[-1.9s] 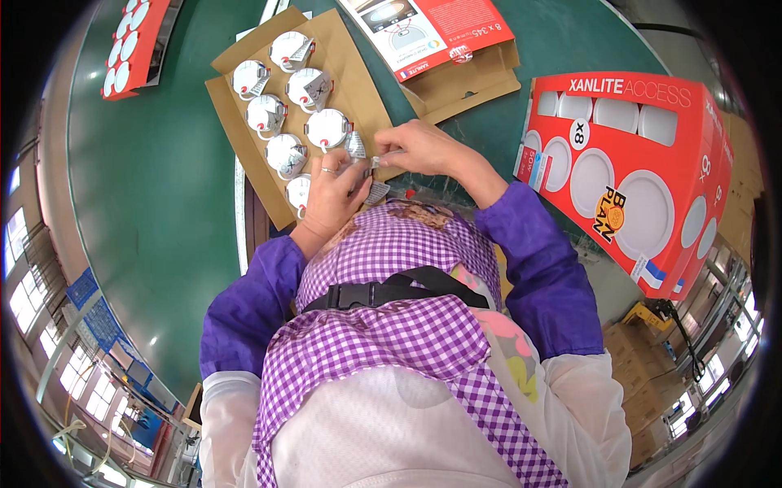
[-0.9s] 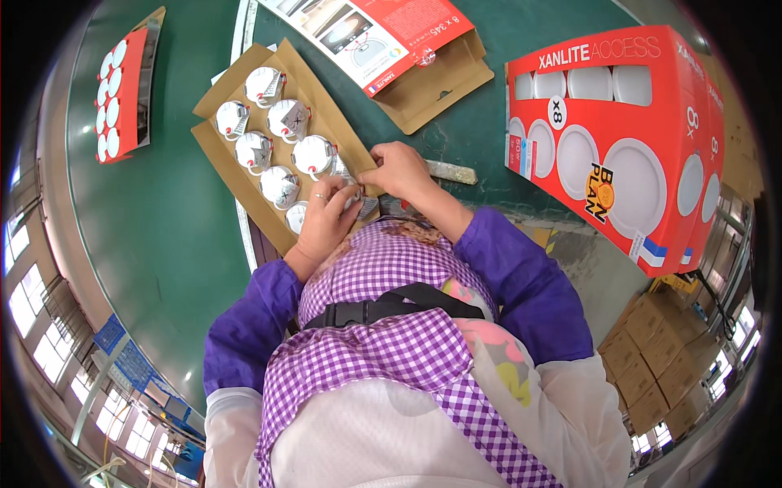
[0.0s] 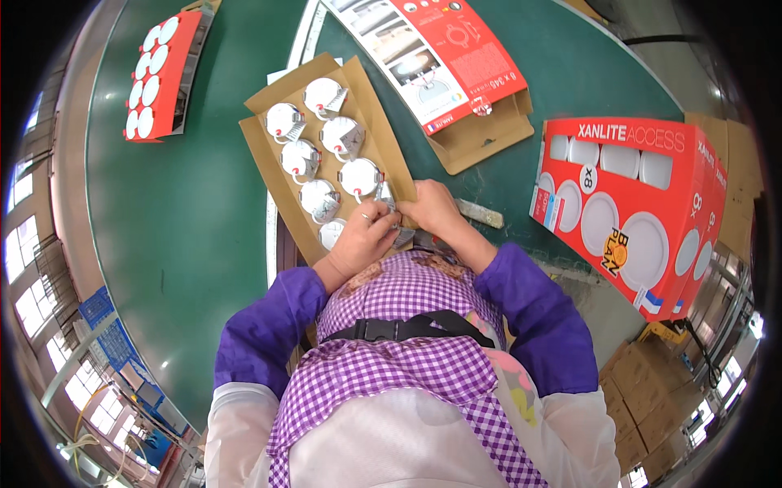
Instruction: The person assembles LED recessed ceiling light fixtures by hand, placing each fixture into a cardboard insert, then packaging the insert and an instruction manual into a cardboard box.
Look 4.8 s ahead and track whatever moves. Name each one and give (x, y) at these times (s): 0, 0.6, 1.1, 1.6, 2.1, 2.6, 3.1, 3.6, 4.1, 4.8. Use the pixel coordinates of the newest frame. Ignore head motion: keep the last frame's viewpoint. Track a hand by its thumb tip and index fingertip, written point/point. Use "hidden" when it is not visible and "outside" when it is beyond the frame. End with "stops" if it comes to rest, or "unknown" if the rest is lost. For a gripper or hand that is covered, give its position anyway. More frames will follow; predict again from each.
cardboard insert with eight LED lights: (328, 165) (334, 165) (335, 165) (330, 162) (331, 161) (329, 167) (332, 168) (341, 165) (342, 163) (348, 159)
left hand: (394, 234)/(400, 218) (365, 223)/(366, 211) (318, 116)/(316, 93) (335, 107)/(339, 86) (336, 112)/(339, 95) (340, 110)/(343, 96) (280, 115)/(279, 101) (292, 220)/(303, 219) (300, 226)/(321, 221) (324, 225)/(330, 219)
right hand: (399, 208)/(403, 197) (407, 206)/(415, 194) (413, 199)/(420, 192) (409, 205)/(418, 198) (409, 206)/(418, 200) (414, 204)/(424, 200) (412, 196)/(423, 195) (416, 185)/(432, 188) (419, 181)/(435, 186) (422, 179)/(427, 179)

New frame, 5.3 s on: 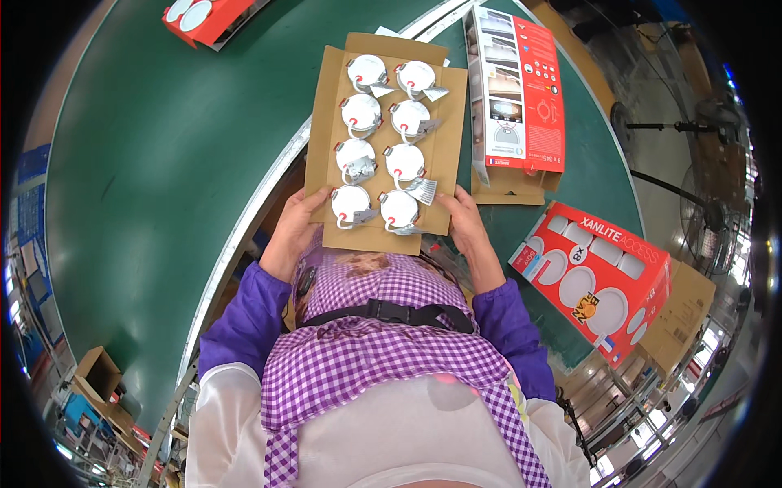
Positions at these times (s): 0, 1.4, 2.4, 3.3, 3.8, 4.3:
cardboard insert with eight LED lights: (384, 142) (381, 138) (375, 132) (376, 128) stops
left hand: (324, 188)/(332, 184) (334, 189)/(343, 186) (318, 173)/(313, 163) (383, 153)/(380, 148) (376, 148)/(374, 149) (382, 155)/(378, 147)
right hand: (436, 194)/(433, 188) (434, 191)/(426, 174) (422, 189)/(415, 175) (417, 184)/(410, 181) stops

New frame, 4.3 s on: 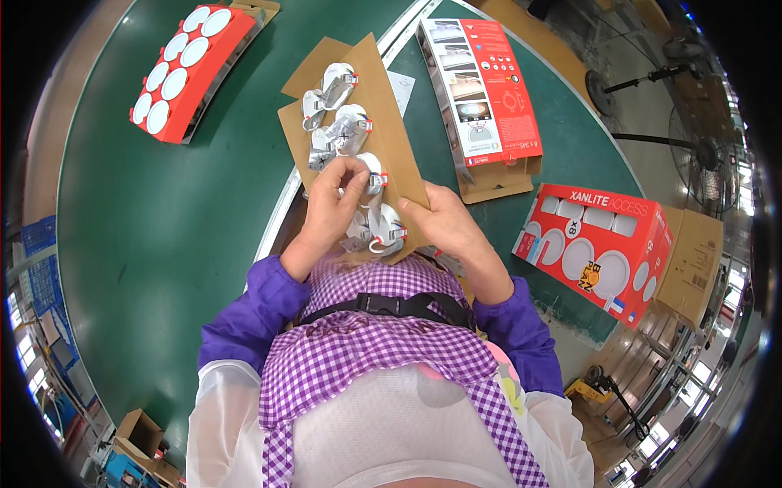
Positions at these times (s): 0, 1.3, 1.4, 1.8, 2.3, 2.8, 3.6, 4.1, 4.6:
left hand: (367, 178)/(362, 172) (378, 172)/(377, 166) (379, 173)/(377, 167) (386, 196)/(382, 169) (370, 204)/(384, 167) (378, 203)/(380, 164) (380, 206)/(379, 166) (381, 194)/(370, 162) (384, 191)/(375, 163)
right hand: (402, 199)/(397, 193) (402, 190)/(397, 177) (403, 188)/(398, 175) (404, 183)/(399, 171) (404, 181)/(398, 169) (396, 180)/(392, 166) stops

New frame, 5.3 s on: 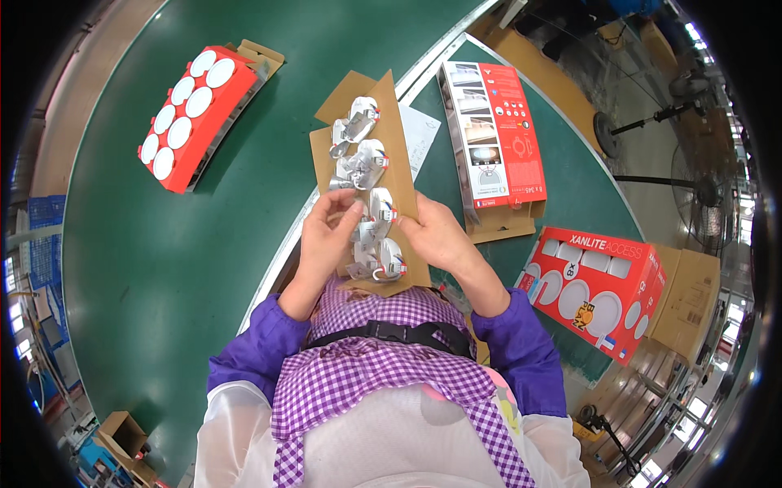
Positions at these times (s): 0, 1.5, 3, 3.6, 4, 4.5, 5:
cardboard insert with eight LED lights: (369, 183) (279, 214) (290, 192) (538, 114) (547, 114) (492, 109) (430, 114)
open red Xanlite box: (495, 137) (495, 137) (495, 137) (495, 137) (495, 137) (490, 210) (436, 231)
white instruction manual: (419, 137) (385, 146) (484, 122) (484, 122) (484, 122) hidden hidden
left hand: (359, 208)/(354, 195) (243, 224)/(253, 219) (266, 201)/(266, 196) (460, 108)/(453, 101) (479, 133)/(461, 111) (463, 128)/(449, 130) (403, 132)/(384, 127)
right hand: (399, 218)/(396, 197) (377, 178)/(399, 160) (329, 193)/(340, 183) (533, 131)/(538, 130) (532, 143)/(533, 136) (536, 135)/(517, 144) (491, 133)/(478, 136)

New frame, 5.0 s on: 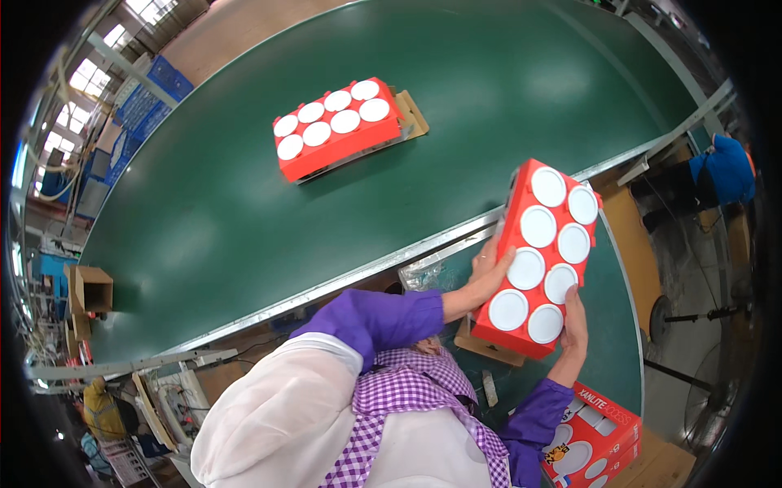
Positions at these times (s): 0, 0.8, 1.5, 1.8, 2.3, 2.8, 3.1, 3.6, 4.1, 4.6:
cardboard insert with eight LED lights: (545, 256) (221, 212) (219, 209) (230, 192) stops
open red Xanlite box: (492, 338) (262, 276) (248, 258) (254, 186) stops
utility knife: (490, 388) (490, 388) (490, 388) (489, 369) (487, 378) (485, 387) (484, 392) (562, 439) (608, 371) (604, 373)
closed red Xanlite box: (586, 445) (586, 445) (586, 445) (586, 445) (586, 445) (597, 416) (606, 390) (568, 327) (557, 332) (560, 332)
left hand: (512, 249)/(498, 234) (217, 232)/(237, 224) (207, 203)/(198, 195) (357, 241)/(364, 230) (508, 469)/(572, 448) (558, 452)/(602, 445) (590, 413)/(633, 392) (551, 311)/(607, 297) (552, 328)/(603, 311) (554, 337)/(605, 312)
right hand: (572, 284)/(561, 281) (251, 203)/(253, 209) (395, 273)/(403, 269) (482, 374)/(497, 366) (475, 369)/(483, 367) (478, 374)/(487, 368) (473, 386)/(481, 384) (553, 424)/(561, 425) (596, 358)/(601, 361) (589, 359)/(596, 360)

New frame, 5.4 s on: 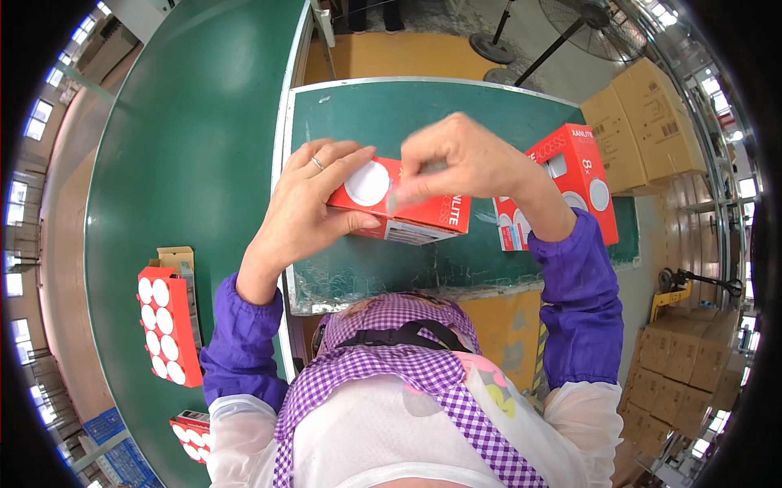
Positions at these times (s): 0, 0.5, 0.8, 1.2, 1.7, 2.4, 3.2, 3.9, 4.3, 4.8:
utility knife: (418, 178) (414, 167) (411, 165) (411, 165) (403, 166) (401, 157) (370, 175) hidden hidden (448, 210)
closed red Xanlite box: (389, 199) (389, 200) (389, 201) (390, 198) (392, 199) (392, 196) (387, 195) (354, 200) (362, 200) (384, 199)
right hand: (403, 204)/(412, 191) (406, 182)/(417, 171) (401, 187)/(415, 176) (406, 177)/(422, 170) (400, 191)/(417, 183) (399, 175)/(416, 166) (390, 198)/(391, 172) (333, 167)/(348, 150) (340, 176)/(361, 148) (414, 193)/(418, 177)

